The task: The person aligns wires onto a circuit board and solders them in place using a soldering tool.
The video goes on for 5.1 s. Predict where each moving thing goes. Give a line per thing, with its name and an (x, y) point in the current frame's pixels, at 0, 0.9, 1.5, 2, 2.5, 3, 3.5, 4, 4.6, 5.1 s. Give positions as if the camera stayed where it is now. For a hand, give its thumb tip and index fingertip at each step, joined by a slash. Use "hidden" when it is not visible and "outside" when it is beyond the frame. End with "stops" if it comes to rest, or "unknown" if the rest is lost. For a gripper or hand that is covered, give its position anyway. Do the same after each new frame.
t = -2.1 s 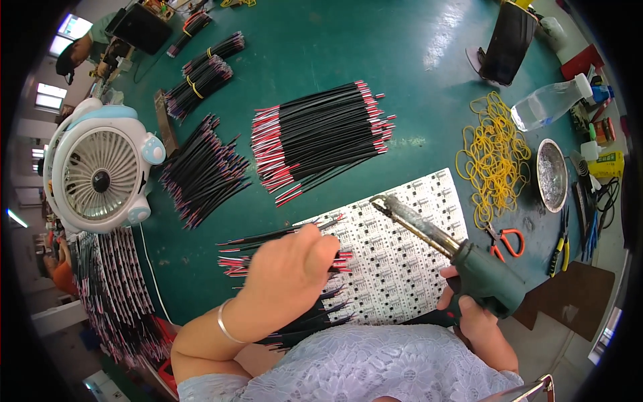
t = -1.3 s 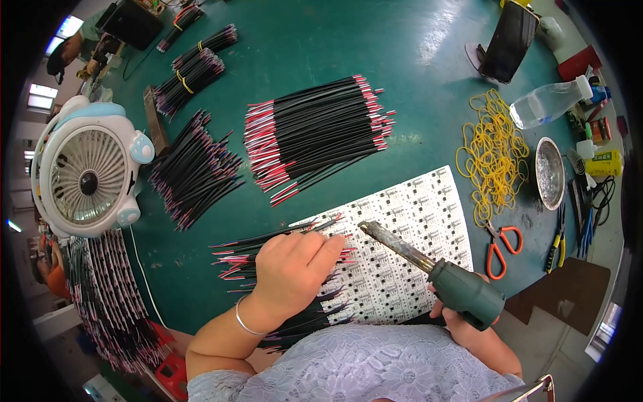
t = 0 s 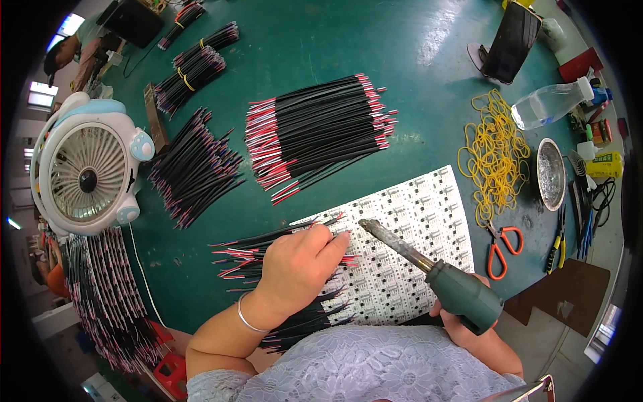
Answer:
green soldering gun: (450, 283) (455, 286) (441, 286) (479, 277) (474, 277) (471, 273) (456, 291) (442, 297) stops
handful of black wires with red and white ends: (255, 267) (255, 267) (255, 265) (241, 270) (244, 271) (242, 262) (263, 286) stops
left hand: (329, 252)/(343, 239) (330, 250)/(344, 241) (333, 250)/(345, 243) (316, 275)/(328, 261) (309, 265)/(324, 247) (314, 272)/(333, 248) (334, 272)/(349, 255) stops
right hand: (437, 307)/(441, 282) (434, 311)/(445, 282) (434, 309)/(437, 287) (464, 308)/(458, 269) (458, 310)/(458, 271) (456, 305)/(456, 266) (441, 316)/(441, 296) (437, 316)/(438, 297) (436, 317)/(442, 294) (438, 315)/(444, 293)

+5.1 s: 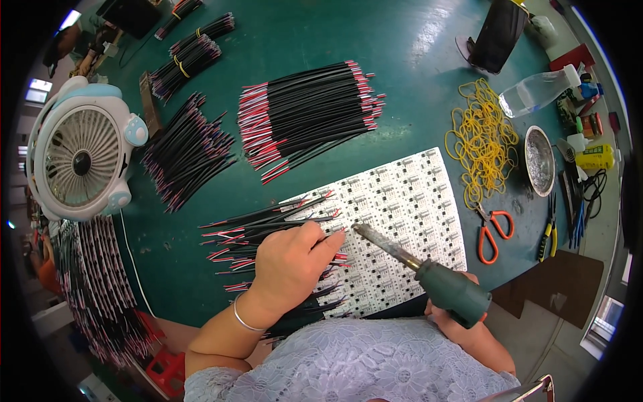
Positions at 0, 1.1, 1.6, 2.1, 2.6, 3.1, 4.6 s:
green soldering gun: (438, 281) hidden hidden hidden (518, 225) (517, 208) (443, 294)
handful of black wires with red and white ends: (250, 263) (258, 259) (235, 290) (198, 277) (211, 272) (227, 234) (256, 284)
left hand: (326, 249)/(339, 238) (334, 242)/(346, 230) (212, 247)/(205, 236) (144, 246)/(141, 233) (159, 228)/(161, 215) (183, 210)/(189, 191) (325, 264)/(343, 250)
right hand: (430, 300)/(436, 276) (544, 264)/(542, 241) unknown

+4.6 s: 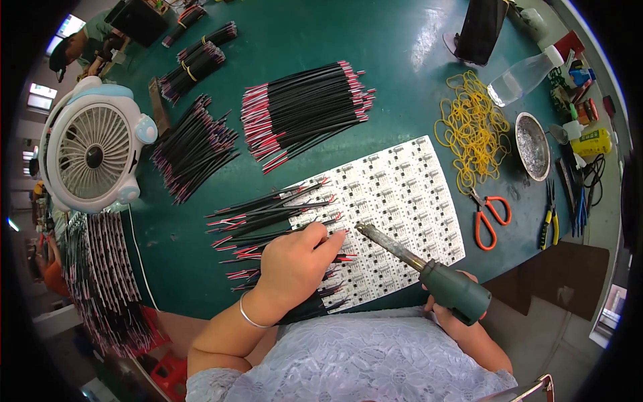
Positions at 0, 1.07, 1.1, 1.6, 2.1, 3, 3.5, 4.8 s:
green soldering gun: (442, 281) (438, 283) (438, 283) (449, 270) hidden hidden hidden hidden
handful of black wires with red and white ends: (256, 271) (258, 273) (258, 273) (261, 268) (285, 232) (284, 204) (283, 204) (275, 234)
left hand: (324, 252)/(340, 237) (325, 258)/(341, 239) (325, 259)/(341, 239) (331, 252)/(345, 232) (346, 230)/(340, 229) (351, 220)/(365, 212) (351, 221)/(369, 211) (336, 224)/(331, 220)
right hand: (428, 302)/(438, 273) (430, 296)/(427, 282) (429, 297)/(426, 283) (433, 296)/(432, 278) (553, 199)/(557, 191) (533, 194)/(536, 194) (537, 204)/(539, 192) (536, 206)/(538, 189)

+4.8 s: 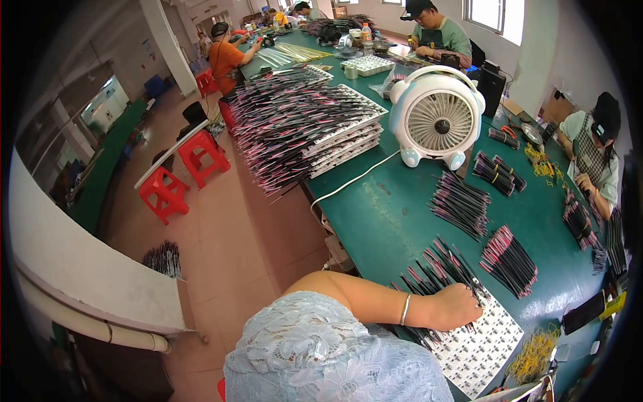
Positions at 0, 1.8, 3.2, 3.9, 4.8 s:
green soldering gun: hidden outside (453, 393) (452, 397) outside
handful of black wires with red and white ends: (438, 285) (431, 271) (444, 278) (444, 277) (449, 275)
left hand: (465, 318)/(466, 314) (446, 312)/(454, 313) (448, 323)/(460, 327) (441, 322)/(459, 328) (439, 316)/(458, 323)
right hand: outside outside/(460, 391) (444, 398)/(452, 392) (441, 400)/(446, 395) outside

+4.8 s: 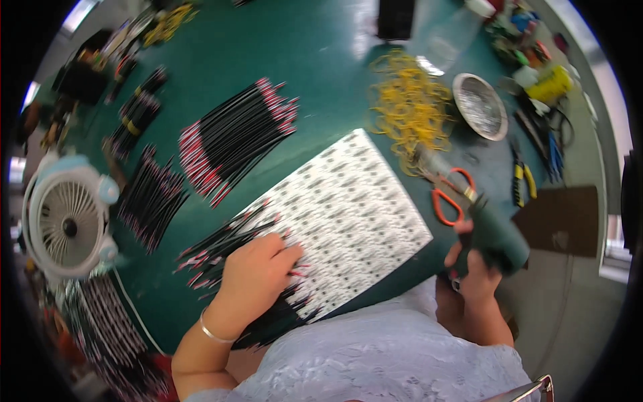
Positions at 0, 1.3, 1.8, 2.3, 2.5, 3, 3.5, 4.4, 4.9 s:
green soldering gun: (490, 226) (414, 272) (426, 273) (439, 257) (430, 262) (418, 276) (411, 284) (413, 285) (427, 282)
handful of black wires with red and white ends: (223, 263) (228, 269) (227, 271) (212, 285) (231, 305) (242, 297) stops
left hand: (281, 274)/(297, 253) (291, 268)/(305, 253) (290, 269)/(304, 254) (292, 289)/(302, 279) (297, 286)/(303, 271) (299, 279)/(308, 264) stops
right hand: (470, 252)/(471, 222) (407, 299)/(403, 279) (413, 298)/(409, 282) (425, 291)/(419, 252) (422, 289)/(418, 260) (413, 298)/(408, 284) (408, 300)/(404, 289) (411, 309)/(405, 295) (416, 302)/(412, 294)

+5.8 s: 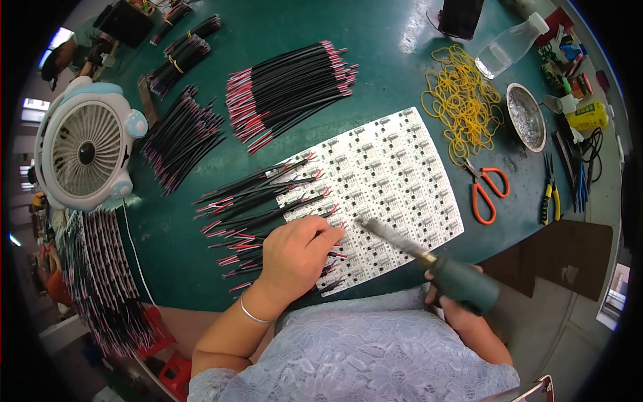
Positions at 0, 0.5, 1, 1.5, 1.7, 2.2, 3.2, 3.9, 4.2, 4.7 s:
green soldering gun: (453, 276) (480, 251) (455, 277) (438, 285) (437, 286) (448, 290) (446, 296) (458, 295) (470, 289) (450, 299)
handful of black wires with red and white ends: (258, 248) (234, 258) (270, 262) (274, 259) (275, 258) (277, 255) (275, 254) (273, 254) (277, 257) (272, 278)
left hand: (323, 243)/(339, 234) (304, 262)/(312, 256) (333, 260)/(344, 250) (334, 262)/(348, 246) (334, 262)/(349, 246) (333, 260)/(346, 247) (331, 257)/(346, 247) (331, 257)/(344, 249) (337, 265)/(348, 252) (339, 274)/(349, 266)
right hand: (427, 302)/(426, 285) (461, 280)/(455, 248) (432, 294)/(427, 276) (425, 301)/(424, 287) (425, 299)/(425, 290) (431, 306)/(430, 298) (428, 311)/(425, 301) (435, 310)/(432, 296) (452, 305)/(450, 284) (436, 315)/(435, 308)

